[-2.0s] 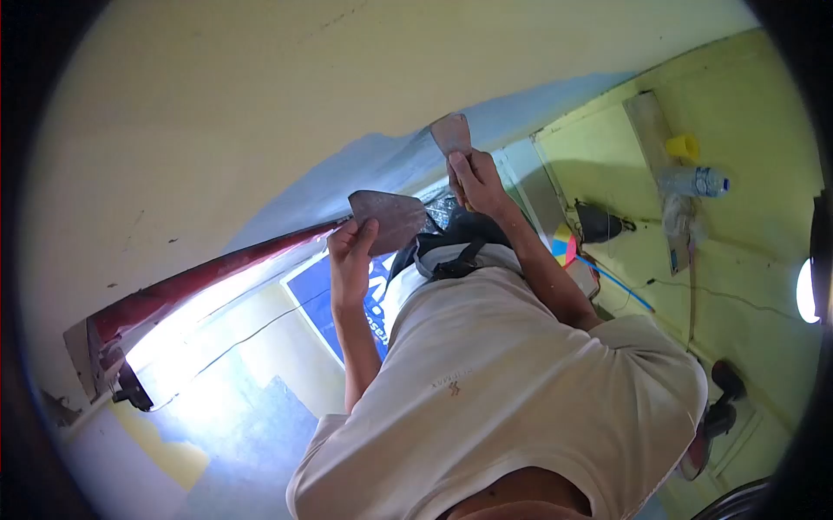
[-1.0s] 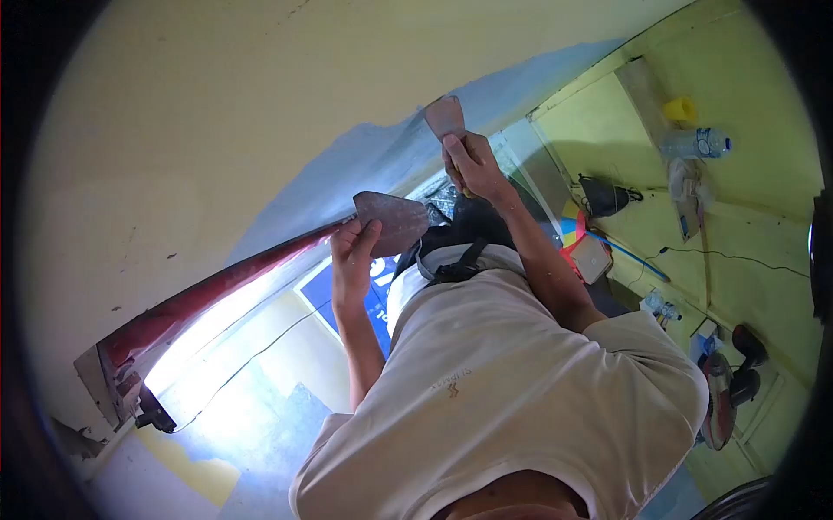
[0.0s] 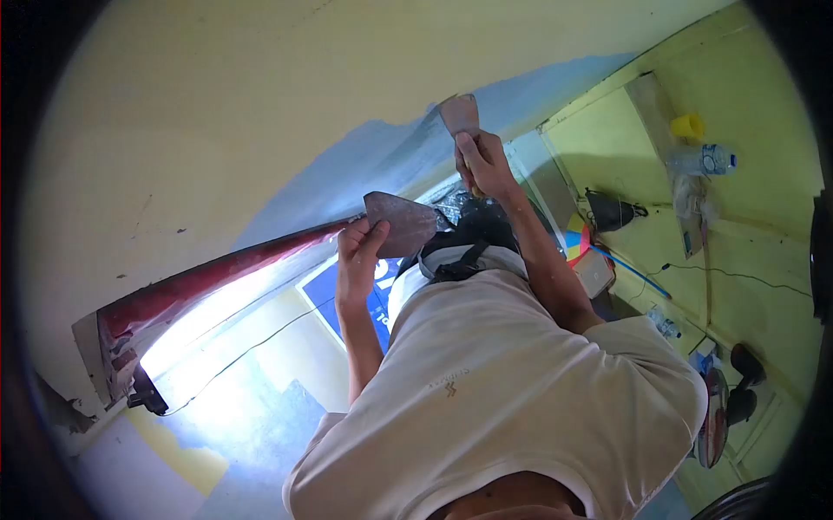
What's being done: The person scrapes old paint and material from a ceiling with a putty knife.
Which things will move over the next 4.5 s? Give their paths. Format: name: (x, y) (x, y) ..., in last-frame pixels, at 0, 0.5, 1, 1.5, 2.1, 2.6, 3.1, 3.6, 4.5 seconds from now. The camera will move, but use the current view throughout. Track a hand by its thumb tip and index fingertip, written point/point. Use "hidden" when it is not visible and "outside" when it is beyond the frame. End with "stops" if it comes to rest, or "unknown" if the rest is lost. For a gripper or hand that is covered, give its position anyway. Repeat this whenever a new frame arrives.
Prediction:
putty knife with yellow handle: (462, 122) (462, 123) (459, 131) (451, 131) (438, 129) (441, 136) (438, 137) (437, 131) (433, 136)
left hand: (379, 225)/(384, 227) (386, 221)/(389, 235) (378, 223)/(383, 222) (382, 226)/(388, 224) (385, 221)/(389, 233) (383, 222)/(383, 234) (386, 218)/(390, 225) (383, 212)/(391, 217) (382, 212)/(390, 211)
right hand: (460, 133)/(459, 158) (461, 135)/(462, 160) (457, 144)/(457, 166) (449, 144)/(450, 164) (439, 149)/(444, 175) (441, 152)/(447, 175) (438, 152)/(441, 171) stops

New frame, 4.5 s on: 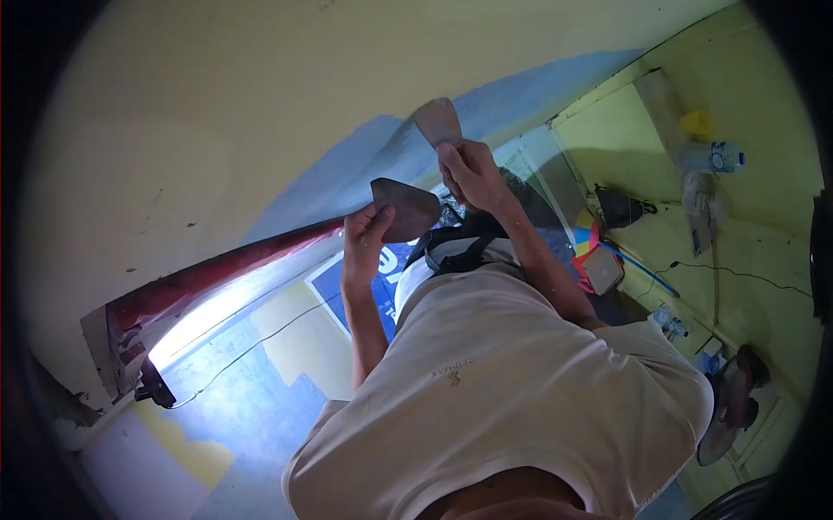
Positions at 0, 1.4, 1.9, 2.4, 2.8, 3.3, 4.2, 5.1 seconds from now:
putty knife with yellow handle: (441, 130) (437, 135) (437, 136) (435, 134) (438, 135) (435, 138) (427, 131) (420, 125)
left hand: (391, 206)/(399, 205) (389, 215)/(398, 218) (388, 210)/(396, 212) (393, 207)/(402, 206) (389, 210)/(397, 210) (390, 210)/(398, 212) (389, 212)/(400, 212) (389, 217)/(395, 228)
right hand: (442, 144)/(449, 172) (436, 150)/(443, 176) (440, 148)/(446, 176) (436, 149)/(443, 175) (441, 147)/(448, 177) (434, 153)/(439, 178) (429, 144)/(438, 177) (419, 141)/(431, 172)

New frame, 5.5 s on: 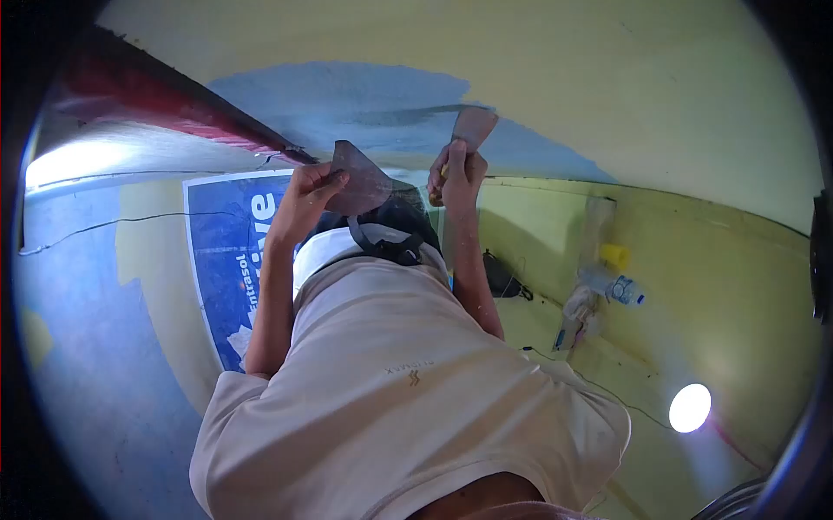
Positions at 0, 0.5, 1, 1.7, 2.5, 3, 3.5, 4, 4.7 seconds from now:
wide dark metal scraper blade: (358, 181) (356, 185) (348, 187) (343, 185) (337, 183) (333, 182) (321, 184) (320, 182) (323, 177)
left hand: (347, 175)/(352, 183) (344, 180)/(350, 183) (334, 182)/(341, 185) (331, 177)/(336, 186) (326, 181)/(329, 193) (319, 181)/(323, 190) (307, 178)/(316, 185) (306, 178)/(310, 187) (310, 173)/(319, 173)

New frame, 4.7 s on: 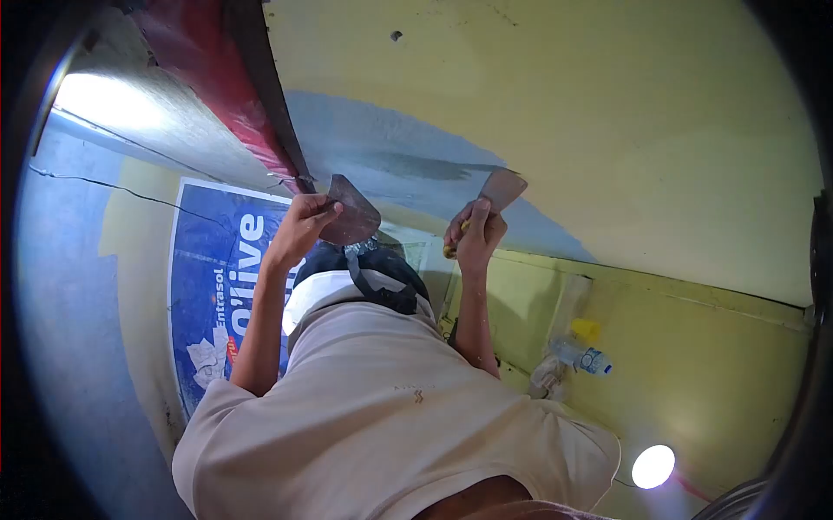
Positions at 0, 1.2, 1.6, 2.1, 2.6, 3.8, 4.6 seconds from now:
putty knife with yellow handle: (498, 194) (489, 206) (485, 195) (492, 193) (493, 195) (492, 197) (484, 179)
left hand: (340, 205)/(347, 207) (336, 212)/(334, 226) (339, 212)/(343, 220) stops
right hand: (488, 195)/(466, 216) (482, 210)/(463, 228) (473, 204)/(456, 224) (484, 199)/(459, 219) (484, 197)/(463, 218) (479, 203)/(464, 222) (469, 188)/(449, 210)

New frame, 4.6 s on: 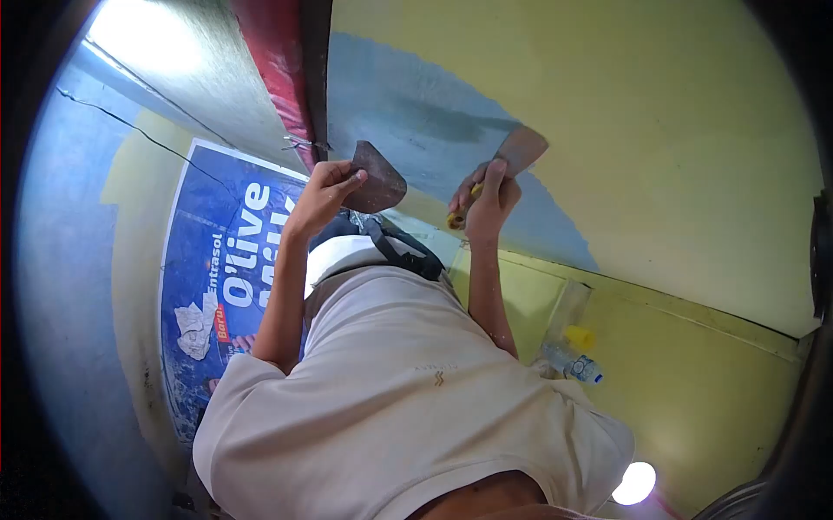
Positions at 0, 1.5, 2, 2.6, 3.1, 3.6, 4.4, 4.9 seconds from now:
putty knife with yellow handle: (515, 155) (492, 148) (504, 190) (523, 183) (515, 188) (517, 190) (522, 189) (525, 190)
wide dark metal scraper blade: (374, 179) (441, 174) (425, 181) stops
left hand: (365, 171)/(372, 179) (438, 165)/(440, 174) (416, 169)/(416, 177) (420, 164)/(422, 172) (416, 165)/(419, 173) (420, 167)/(424, 173) (415, 162)/(418, 169) (423, 160)/(424, 168)
right hand: (500, 161)/(477, 181) (482, 160)/(471, 168) (492, 196)/(475, 204) (517, 189)/(493, 204) (510, 192)/(486, 206) (510, 192)/(486, 207) (514, 193)/(492, 207) (517, 195)/(495, 206)

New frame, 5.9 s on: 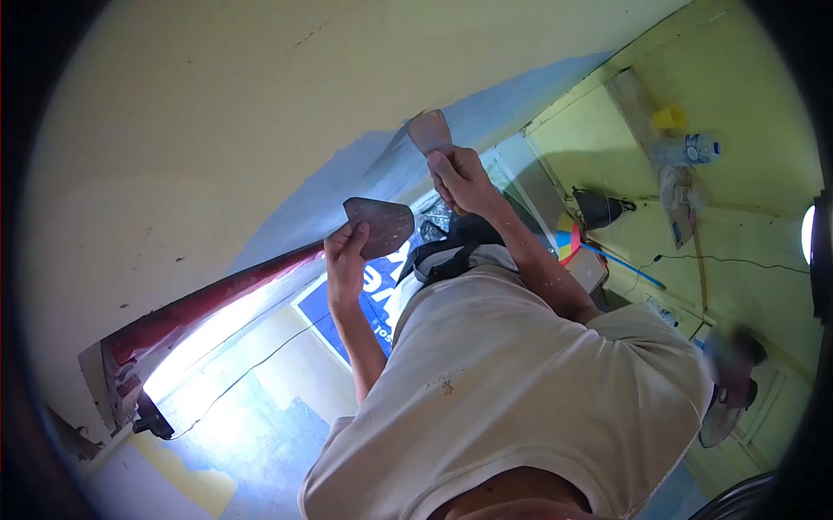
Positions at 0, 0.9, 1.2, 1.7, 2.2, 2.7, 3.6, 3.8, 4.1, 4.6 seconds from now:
right hand: (432, 155)/(437, 180) (434, 154)/(441, 177) (430, 153)/(436, 178) (427, 154)/(435, 182) (425, 156)/(435, 188) (419, 158)/(432, 191) (420, 155)/(432, 186) (423, 159)/(434, 189) (417, 155)/(430, 185) (416, 160)/(425, 183)

